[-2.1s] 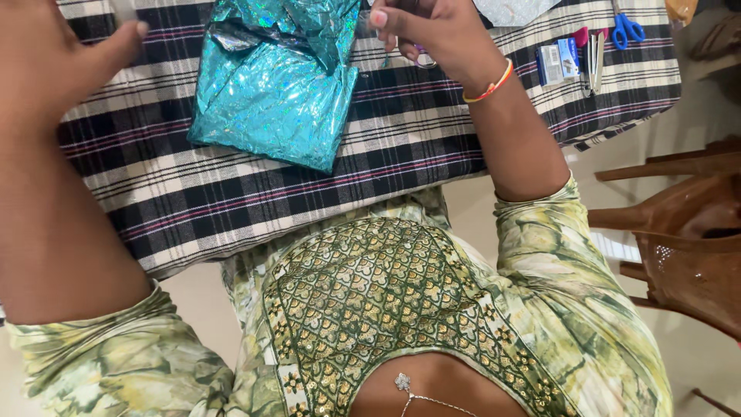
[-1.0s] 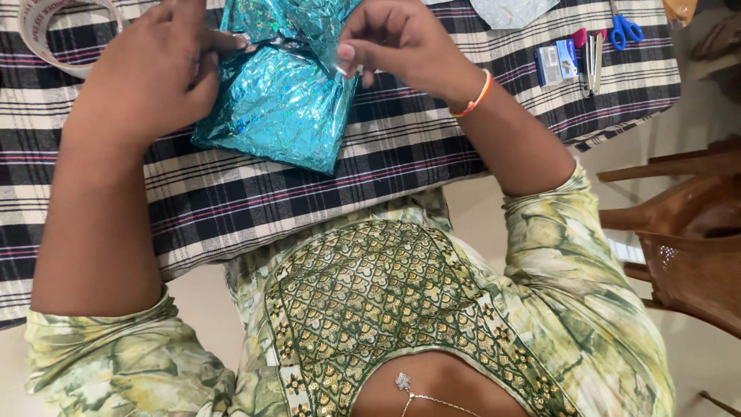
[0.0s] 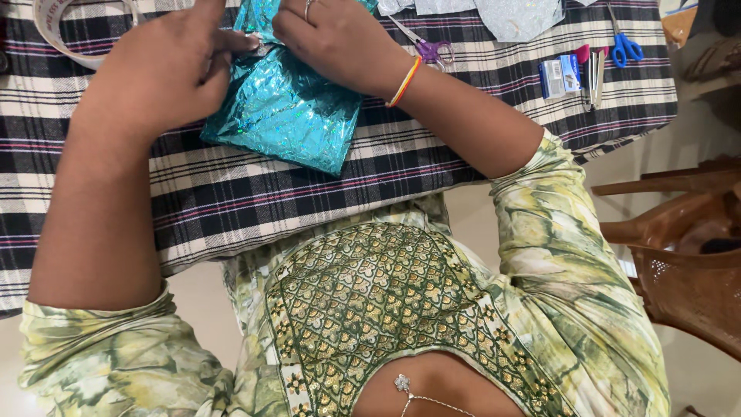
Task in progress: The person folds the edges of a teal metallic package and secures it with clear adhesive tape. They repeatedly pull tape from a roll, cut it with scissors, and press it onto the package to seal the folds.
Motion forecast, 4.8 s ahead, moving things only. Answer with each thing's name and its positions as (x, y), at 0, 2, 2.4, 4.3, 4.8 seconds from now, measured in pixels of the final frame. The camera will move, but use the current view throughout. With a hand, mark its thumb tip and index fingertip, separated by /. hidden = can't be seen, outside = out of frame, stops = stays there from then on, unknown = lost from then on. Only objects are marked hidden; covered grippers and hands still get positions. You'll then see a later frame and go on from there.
left hand: (220, 58)/(233, 2) (236, 56)/outside (244, 66)/outside (140, 43)/(85, 3) (139, 47)/(78, 5)
right hand: (293, 39)/(294, 32) outside (319, 2)/(323, 8) unknown

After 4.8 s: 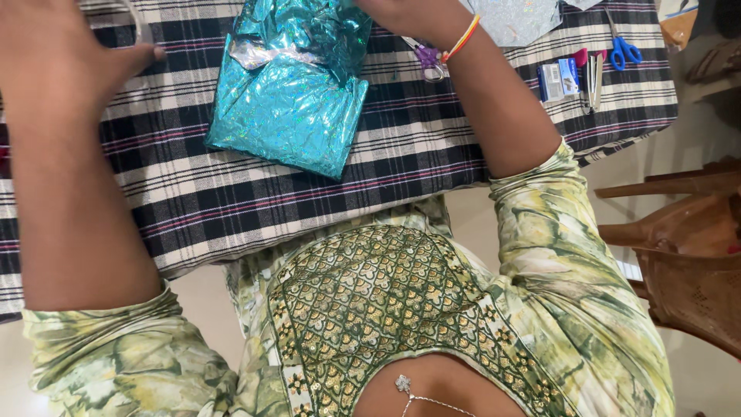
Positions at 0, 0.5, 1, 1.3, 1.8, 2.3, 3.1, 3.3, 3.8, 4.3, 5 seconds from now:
roll of clear adhesive tape: (102, 25) (259, 41) (280, 52) (289, 64) (286, 50) (273, 53) (284, 82) (282, 81) (281, 88) stops
left hand: (143, 57)/(85, 17) (266, 103)/outside (290, 115)/outside (297, 117)/outside (289, 120)/outside (280, 103)/outside (288, 116)/outside (284, 114)/outside (278, 110)/outside stops

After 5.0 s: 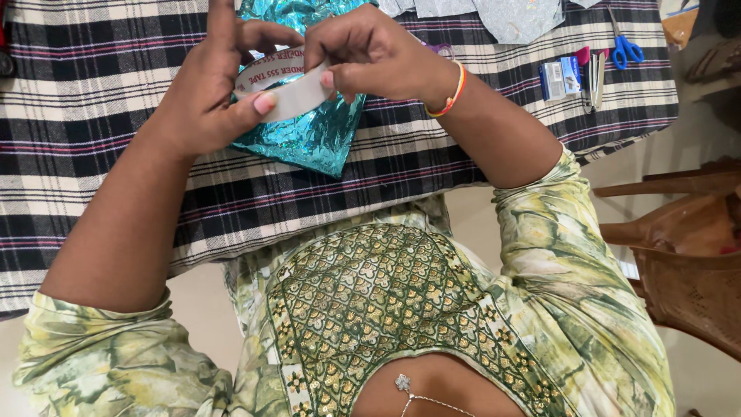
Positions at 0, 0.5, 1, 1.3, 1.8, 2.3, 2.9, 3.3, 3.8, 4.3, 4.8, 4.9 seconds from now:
right hand: (327, 83)/(317, 83) (336, 69)/(320, 78) (329, 76)/(319, 80) (338, 68)/(318, 77) (326, 84)/(324, 83) (331, 80)/(324, 77) (331, 88)/(328, 81) (335, 74)/(324, 77) (329, 87)/(321, 82) stops

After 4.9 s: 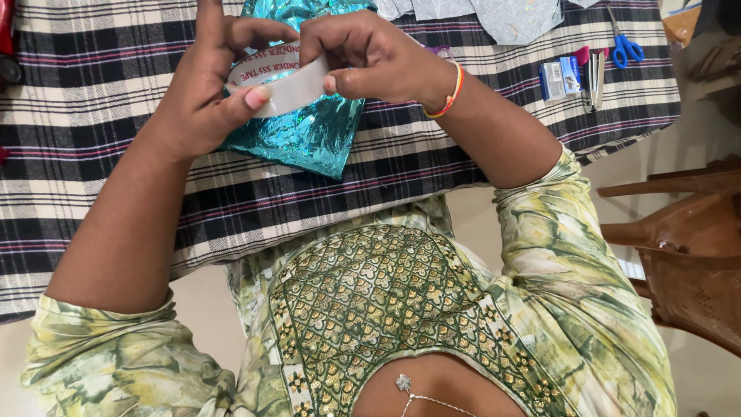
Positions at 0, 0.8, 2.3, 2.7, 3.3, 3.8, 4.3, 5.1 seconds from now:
roll of clear adhesive tape: (278, 79) (277, 77) (281, 79) (281, 77) (258, 32) (264, 32) (269, 36) (271, 39)
left hand: (267, 99)/outside (263, 96)/outside (264, 96)/outside (260, 90)/outside (278, 76)/outside (293, 83)/outside (294, 90)/outside (292, 89)/outside
right hand: (327, 91)/(324, 86) (328, 91)/(319, 80) (329, 93)/(322, 79) (341, 79)/(310, 67) (318, 22)/outside (313, 17)/(315, 9) (318, 18)/(317, 9) (319, 19)/(323, 17)

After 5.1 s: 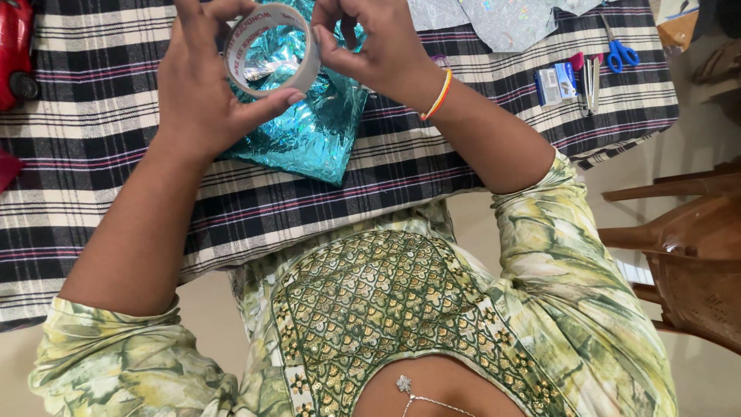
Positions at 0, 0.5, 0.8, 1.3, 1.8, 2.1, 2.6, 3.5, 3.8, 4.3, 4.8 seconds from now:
roll of clear adhesive tape: (272, 52) (263, 43) (263, 44) (271, 74) (265, 54) (267, 49) (276, 68) (290, 96) (284, 94) (285, 105) (284, 117)
left hand: (294, 99)/outside (282, 88)/outside (289, 91)/outside (260, 85)/outside (273, 88)/outside (282, 94)/outside (279, 101)/outside (304, 109)/outside (299, 112)/outside (289, 101)/outside (297, 118)/outside
right hand: (318, 32)/(322, 30) (322, 30)/(314, 23) (314, 31)/(315, 27) (327, 56)/(331, 56) (316, 38)/(309, 17) (315, 29)/(310, 24) (325, 29)/(317, 31) (316, 52)/(311, 46) (315, 51)/(314, 46) (318, 55)/(314, 50) (322, 70)/(315, 65)

